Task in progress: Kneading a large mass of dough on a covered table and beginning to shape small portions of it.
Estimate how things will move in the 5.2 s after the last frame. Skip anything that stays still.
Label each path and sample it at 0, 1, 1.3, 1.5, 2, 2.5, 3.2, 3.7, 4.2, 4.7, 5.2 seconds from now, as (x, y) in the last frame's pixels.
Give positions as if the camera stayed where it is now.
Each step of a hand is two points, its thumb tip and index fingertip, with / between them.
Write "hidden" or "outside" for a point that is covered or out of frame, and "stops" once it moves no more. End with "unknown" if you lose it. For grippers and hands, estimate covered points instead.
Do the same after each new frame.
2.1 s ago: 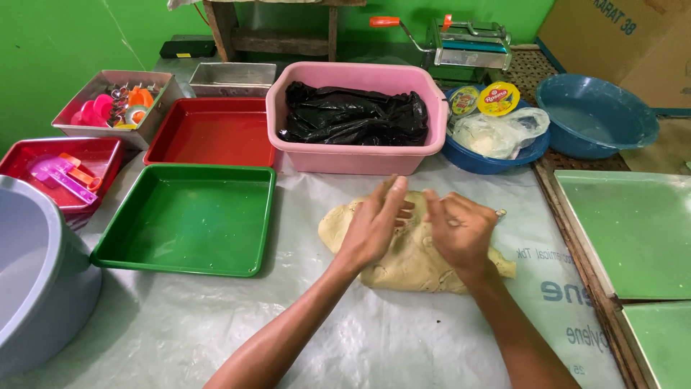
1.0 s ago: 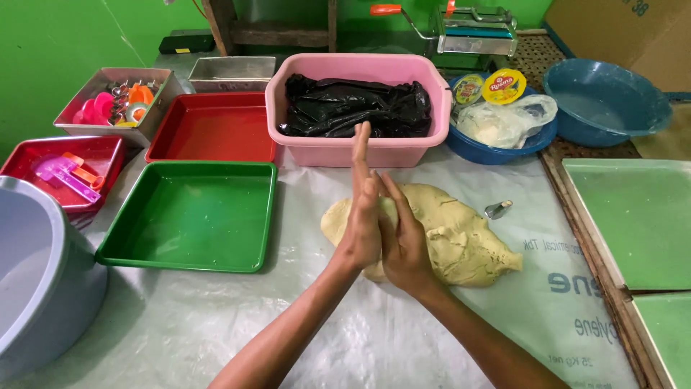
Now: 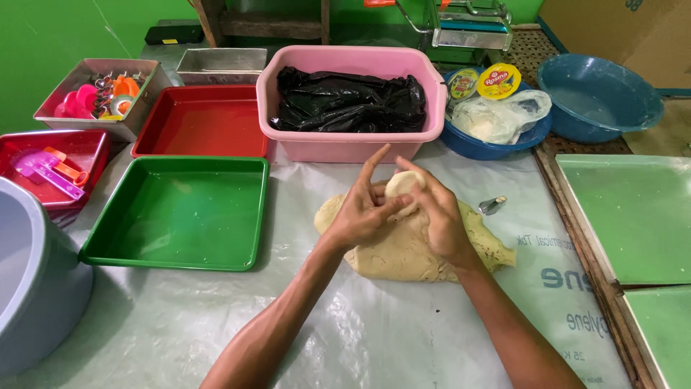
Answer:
small pale dough ball: (404, 189) (405, 195) (401, 199) (395, 194) (389, 196) (392, 196) (392, 189) (393, 195) (390, 193) (381, 190) (387, 198)
left hand: (407, 201)/(384, 148) (401, 208)/(390, 158) (395, 202)/(385, 155) (390, 206)/(380, 154) (387, 192)/(377, 162) (387, 185)/(386, 152) (386, 189)/(374, 155) (397, 203)/(376, 148) (378, 196)/(371, 156) (392, 201)/(375, 163) (388, 211)/(379, 154)
right hand: (415, 181)/(402, 156) (402, 188)/(401, 195) (411, 183)/(394, 190) (390, 195)/(391, 176) (389, 193)/(386, 189) (380, 210)/(389, 198) (403, 190)/(396, 179) (392, 207)/(387, 185) (398, 203)/(388, 172) (397, 222)/(381, 176) (389, 204)/(382, 188)

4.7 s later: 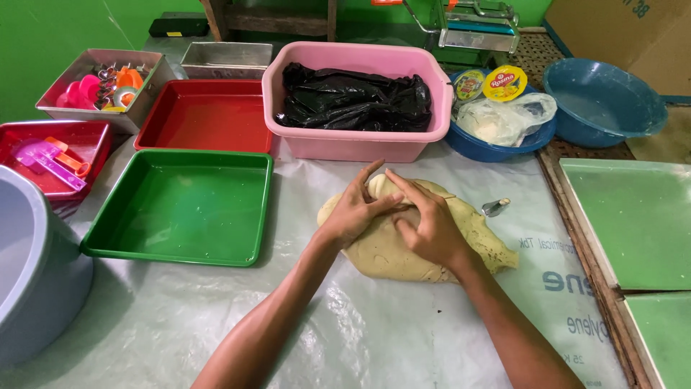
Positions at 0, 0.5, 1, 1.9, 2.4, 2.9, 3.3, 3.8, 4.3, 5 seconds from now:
small pale dough ball: (384, 188) (390, 197) (384, 205) (375, 192) (404, 200) (436, 208) (402, 214) (399, 201) (408, 205) hidden
left hand: (395, 199)/(378, 162) (391, 209)/(383, 152) (368, 164)/(392, 162) (385, 194)/(398, 164) (372, 162)/(416, 173) (384, 173)/(387, 164) (393, 179)/(387, 150) (423, 198)/(412, 165) (409, 185)/(416, 169) (409, 194)/(418, 181)
right hand: (400, 220)/(385, 174) (392, 202)/(386, 186) (385, 211)/(376, 196) (400, 201)/(400, 170) (376, 214)/(382, 180) (429, 175)/(423, 212) (415, 190)/(398, 202) (404, 200)/(417, 162) (409, 199)/(399, 177) (395, 206)/(393, 179)

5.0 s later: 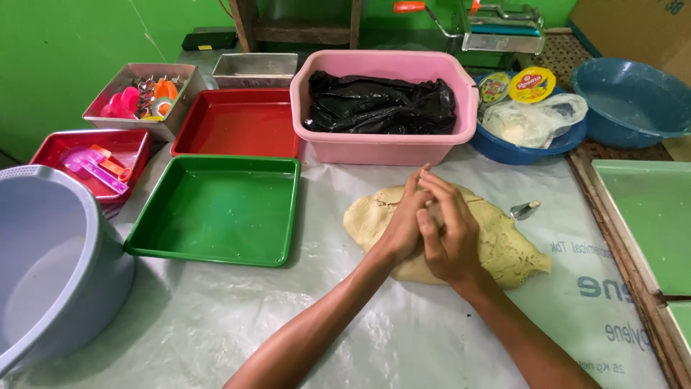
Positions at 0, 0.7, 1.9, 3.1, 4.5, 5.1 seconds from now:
small pale dough ball: hidden hidden (374, 223) (385, 215) (440, 226) (442, 223)
left hand: (433, 197)/(442, 184) (388, 157)/(408, 147) (355, 182)/(334, 120) (398, 207)/(342, 118) (467, 262)/(428, 172) (466, 256)/(440, 158)
right hand: (421, 207)/(418, 181) (399, 215)/(398, 205) (392, 222)/(373, 181) (424, 207)/(376, 165) (481, 165)/(433, 130) (469, 174)/(428, 139)

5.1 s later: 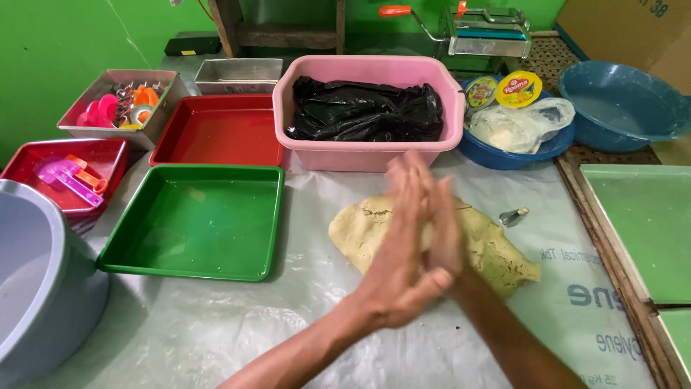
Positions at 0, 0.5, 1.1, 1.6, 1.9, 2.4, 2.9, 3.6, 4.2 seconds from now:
small pale dough ball: (425, 236) (417, 220) (393, 209) (383, 212) (388, 212) (389, 215) (381, 219) (401, 205) (385, 212)
left hand: (445, 271)/(420, 171) (436, 227)/(405, 175) (398, 212)/(375, 178) (386, 207)/(371, 174) (393, 211)/(387, 183) (381, 204)/(391, 193) (393, 215)/(399, 193) (390, 206)/(386, 182) (382, 205)/(367, 172)
right hand: (451, 185)/(411, 150) (485, 180)/(434, 140) (384, 230)/(381, 188) (381, 238)/(379, 200) (378, 237)/(390, 197) (375, 235)/(385, 194) (376, 230)/(382, 212) (400, 203)/(399, 200) (374, 234)/(381, 189)

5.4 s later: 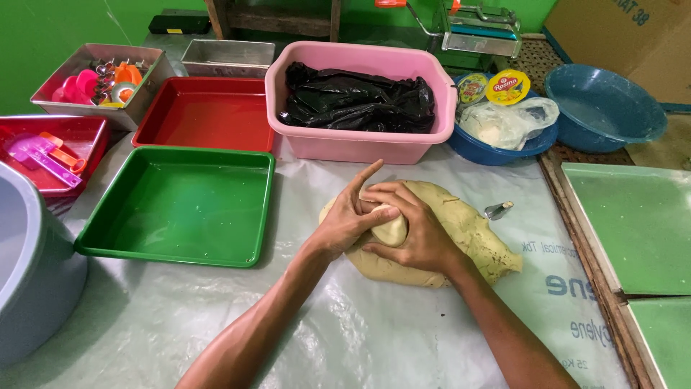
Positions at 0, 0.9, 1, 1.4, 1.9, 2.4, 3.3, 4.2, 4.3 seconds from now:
small pale dough ball: (389, 225) (396, 214) (393, 212) (390, 216) (394, 204) (391, 212) stops
left hand: (392, 211)/(378, 164) (401, 215)/(386, 170) (397, 209)/(383, 168) (398, 214)/(385, 165) (396, 212)/(376, 163) (399, 221)/(382, 160) (403, 220)/(380, 166) (396, 213)/(382, 170) (406, 236)/(389, 165)
right hand: (365, 247)/(363, 196) (378, 230)/(381, 200) (374, 233)/(379, 199) (374, 235)/(368, 201) (384, 228)/(383, 191) (381, 227)/(391, 193) (372, 228)/(377, 204) (373, 231)/(370, 198) (378, 228)/(371, 201)

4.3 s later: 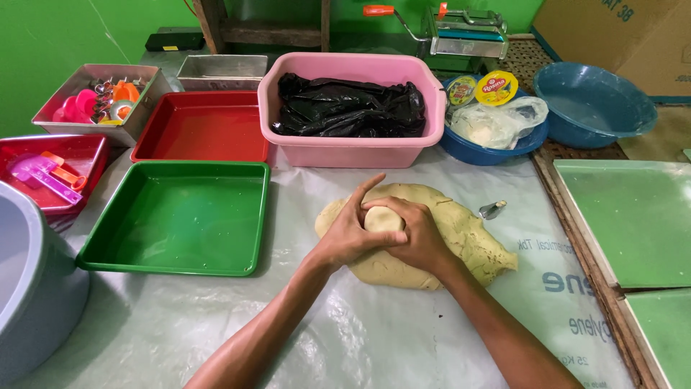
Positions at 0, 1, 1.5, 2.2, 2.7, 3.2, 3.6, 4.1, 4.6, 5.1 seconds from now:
left hand: (399, 240)/(380, 171) (390, 224)/(373, 171) (396, 232)/(384, 173) (395, 227)/(373, 172) (385, 212)/(369, 179) (393, 229)/(369, 170) (396, 230)/(378, 176) (383, 209)/(362, 172) (388, 219)/(368, 169) (399, 232)/(388, 190)

